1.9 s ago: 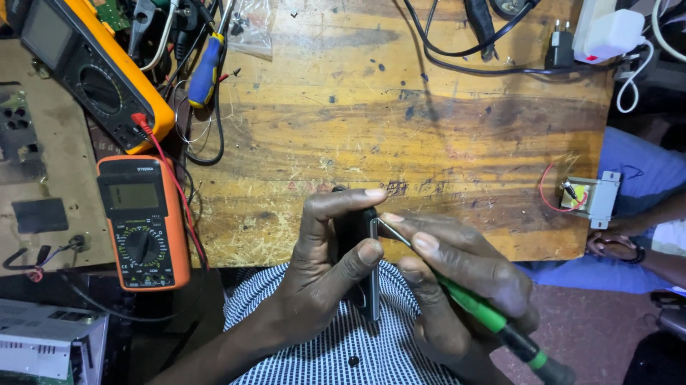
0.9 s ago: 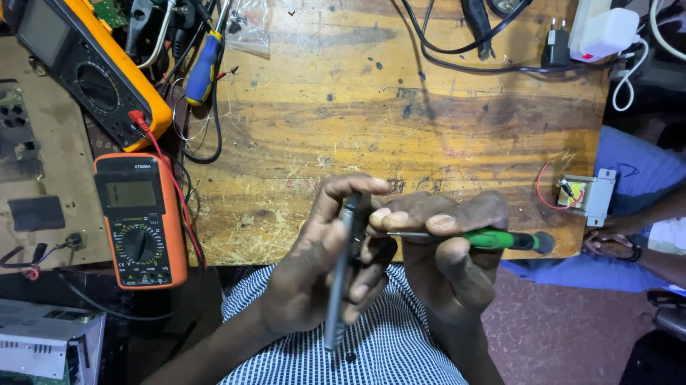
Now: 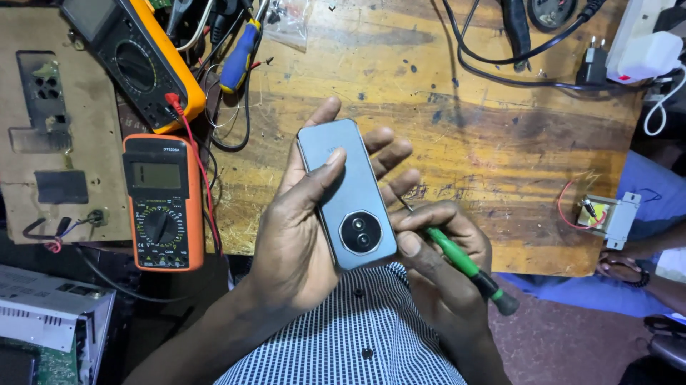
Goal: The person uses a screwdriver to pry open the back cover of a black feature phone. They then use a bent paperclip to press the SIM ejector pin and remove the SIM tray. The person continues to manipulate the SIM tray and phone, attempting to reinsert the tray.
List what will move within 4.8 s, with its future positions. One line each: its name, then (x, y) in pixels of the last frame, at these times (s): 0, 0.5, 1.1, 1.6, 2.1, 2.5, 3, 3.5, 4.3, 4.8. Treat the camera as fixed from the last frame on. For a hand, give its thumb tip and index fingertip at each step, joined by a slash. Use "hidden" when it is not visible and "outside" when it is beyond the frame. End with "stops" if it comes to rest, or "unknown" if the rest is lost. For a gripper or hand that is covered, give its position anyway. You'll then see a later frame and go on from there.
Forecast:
black feature phone: (347, 195) (350, 198) (345, 195) (347, 189) (350, 187) (342, 183) (337, 184) (366, 151) (358, 165) (358, 165)
green and black precision screwdriver: (459, 257) (461, 262) (457, 271) (458, 273) (457, 271) (444, 240) (432, 147) (414, 134) (423, 132) (423, 132)
thin bent wire loop: (227, 111) (227, 111) (227, 111) (227, 111) (227, 111) (227, 111) hidden hidden (335, 228) (375, 223)
left hand: (339, 157)/(340, 103) (288, 137)/(328, 89) (303, 141)/(310, 106) (330, 146)/(309, 101) (339, 143)/(310, 105) (346, 155)/(312, 118) (369, 183)/(317, 137) (375, 165)/(362, 121) (292, 214)/(289, 203) (333, 203)/(331, 195)
right hand: (407, 241)/(406, 225) (415, 247)/(409, 229) (410, 248)/(406, 232) (410, 246)/(404, 231) (406, 247)/(401, 233) (399, 214)/(391, 195) (409, 156)/(438, 183) (408, 149)/(433, 162) (397, 199)/(402, 198) (403, 243)/(386, 214)

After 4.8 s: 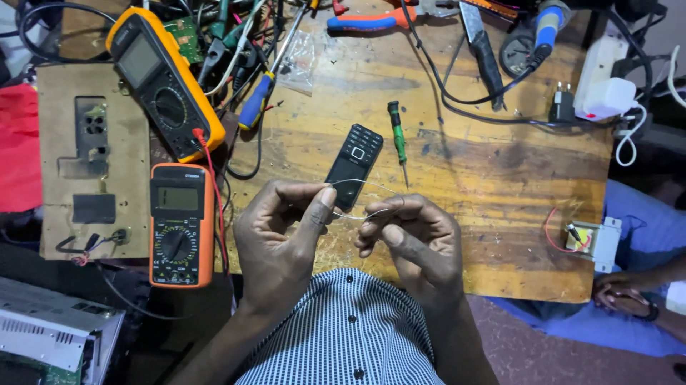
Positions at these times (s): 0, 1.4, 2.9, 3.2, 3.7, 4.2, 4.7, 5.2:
black feature phone: (353, 167) (354, 192) (341, 174) (343, 173) (335, 168) (335, 159) (347, 135) (356, 132)
thin bent wire loop: (359, 200) (386, 213) (359, 231) (358, 233) (376, 216) (380, 193) (382, 172) (385, 153)
left hand: (329, 192)/(327, 188) (352, 190)/(357, 176) (357, 183)/(335, 145) (364, 181)/(331, 144) (355, 171)/(323, 141) (358, 165)/(322, 133) (361, 140)/(329, 112) (378, 138)/(345, 110)
right hand: (388, 230)/(373, 206) (397, 215)/(396, 215) (368, 243)/(366, 235) (367, 232)/(375, 227) (396, 216)/(396, 217) (360, 199)/(367, 186) (366, 172)/(371, 159) (427, 154)/(430, 145)

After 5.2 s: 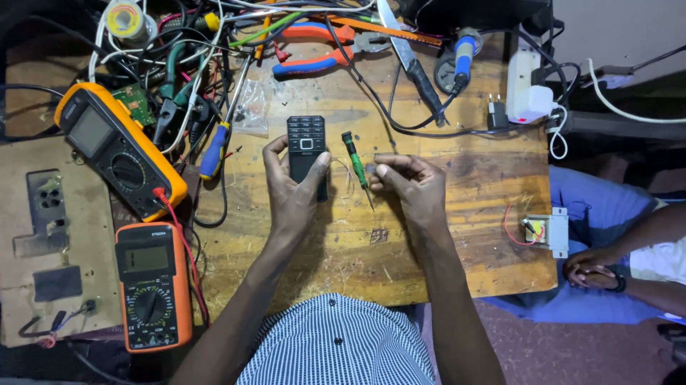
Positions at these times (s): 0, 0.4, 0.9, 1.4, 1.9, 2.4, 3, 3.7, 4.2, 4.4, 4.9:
black feature phone: (308, 157) (291, 159) (290, 173) (297, 191) (312, 198) (355, 267) (362, 296) (363, 299) (358, 294) (354, 283) (326, 237)
green and black precision screwdriver: (358, 169) (358, 169) (353, 165) (381, 161) (374, 160) stops
left hand: (328, 160)/(294, 139) (311, 162)/(279, 144) (294, 167)/(290, 161) (293, 187)/(313, 169) (307, 197)/(333, 169) (353, 258)/(379, 204) (366, 281)/(382, 219) (371, 300)/(383, 223) (364, 289)/(375, 224) (361, 274)/(369, 217) (345, 253)/(318, 197)
right hand: (376, 168)/(377, 159) (380, 161)/(373, 154) (367, 181)/(373, 179) (387, 178)/(395, 185) (373, 201)/(378, 192) (383, 222)/(406, 223) (403, 238)/(423, 256) (403, 260)/(444, 258) (421, 284)/(425, 254) (379, 249)/(398, 257) (377, 212)/(388, 210)

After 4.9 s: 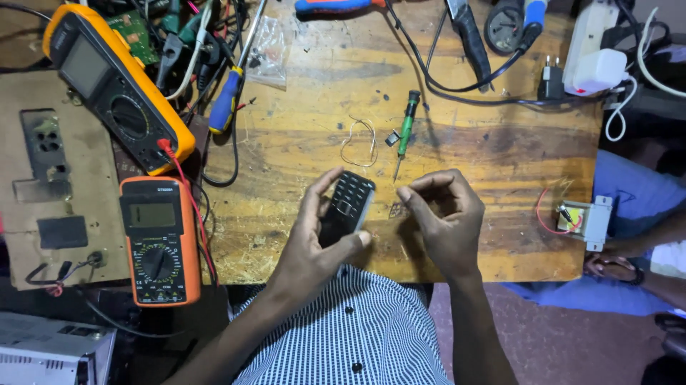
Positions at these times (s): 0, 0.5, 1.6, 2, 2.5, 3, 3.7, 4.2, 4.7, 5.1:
black feature phone: (344, 214) (318, 207) (325, 183) (325, 183) (325, 183) (325, 183) (331, 182) (302, 181) (297, 187) (297, 195)
left hand: (366, 235)/(337, 168) (341, 220)/(308, 171) (271, 38)/(275, 23) outside outside outside (345, 210)/(345, 196) (319, 194)/(301, 145) (289, 171)/(309, 122) (291, 176)/(305, 124)
right hand: (402, 191)/(415, 189) (346, 169)/(350, 169) (360, 198)/(362, 197) (365, 195)/(363, 194) (362, 196)/(362, 195) (360, 194)/(363, 190) (369, 209)/(371, 205) (384, 207)/(397, 203) (343, 293)/(359, 291) (330, 309)/(353, 310)

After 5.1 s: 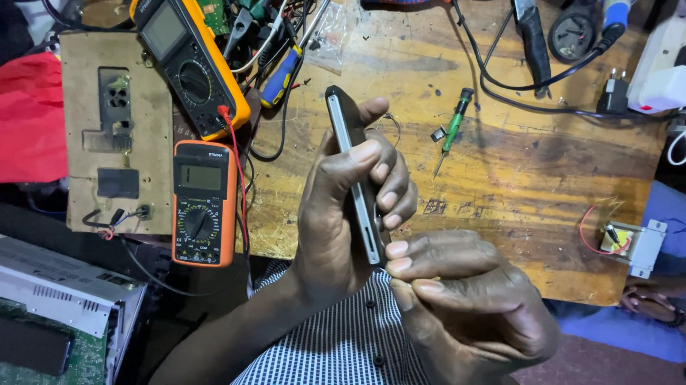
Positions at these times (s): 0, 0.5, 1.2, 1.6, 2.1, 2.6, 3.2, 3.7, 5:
black feature phone: (356, 178) (347, 182) (351, 185) (349, 186) (353, 188) (377, 188) (351, 183) (359, 189) (368, 203)
left hand: (372, 152)/(387, 105) (360, 165)/(332, 107) (368, 160)/(340, 118) (356, 161)/(338, 111) (376, 168)/(350, 120) (421, 185)/(386, 115) (371, 159)/(352, 122) (376, 161)/(362, 136) (362, 167)/(367, 126)
right hand: (399, 284)/(428, 287) (419, 288)/(442, 287) (425, 278)/(451, 279) (422, 286)/(450, 285) (421, 288)/(445, 286) (400, 296)/(423, 292) (377, 333)/(406, 312) (404, 294)/(419, 298) (408, 290)/(430, 293)

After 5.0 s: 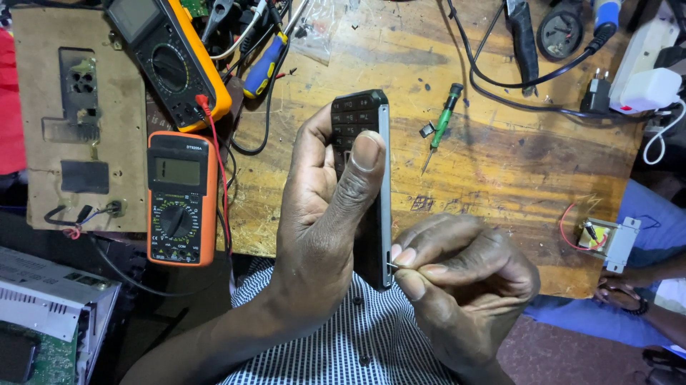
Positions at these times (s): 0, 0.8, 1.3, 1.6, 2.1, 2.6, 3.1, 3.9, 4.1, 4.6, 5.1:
black feature phone: (364, 190) (370, 188) (375, 190) (371, 189) (376, 191) (405, 233) (414, 248) (405, 250) (407, 252) (406, 253) (403, 258)
short metal ejector pin: (396, 265) (399, 262) (401, 263) (397, 262) (394, 265) (459, 211) (461, 206) (451, 209) (455, 215) (452, 211) (450, 221)
left hand: (368, 148)/(368, 108) (377, 146)/(380, 115) (379, 147)/(384, 117) (376, 146)/(381, 119) (381, 149)/(387, 122) (415, 192)/(419, 144) (431, 214)/(421, 153) (428, 223)/(413, 165) (429, 225)/(418, 171) (423, 222)/(417, 171) (424, 233)/(414, 180)
right hand: (411, 278)/(434, 280) (415, 273)/(437, 279) (419, 276)/(441, 278) (414, 275)/(439, 274) (411, 271)/(426, 270) (480, 222)/(511, 226) (485, 212)/(511, 215) (466, 206)/(486, 198) (471, 209)/(487, 203) (469, 213)/(495, 210) (458, 223)/(481, 217)

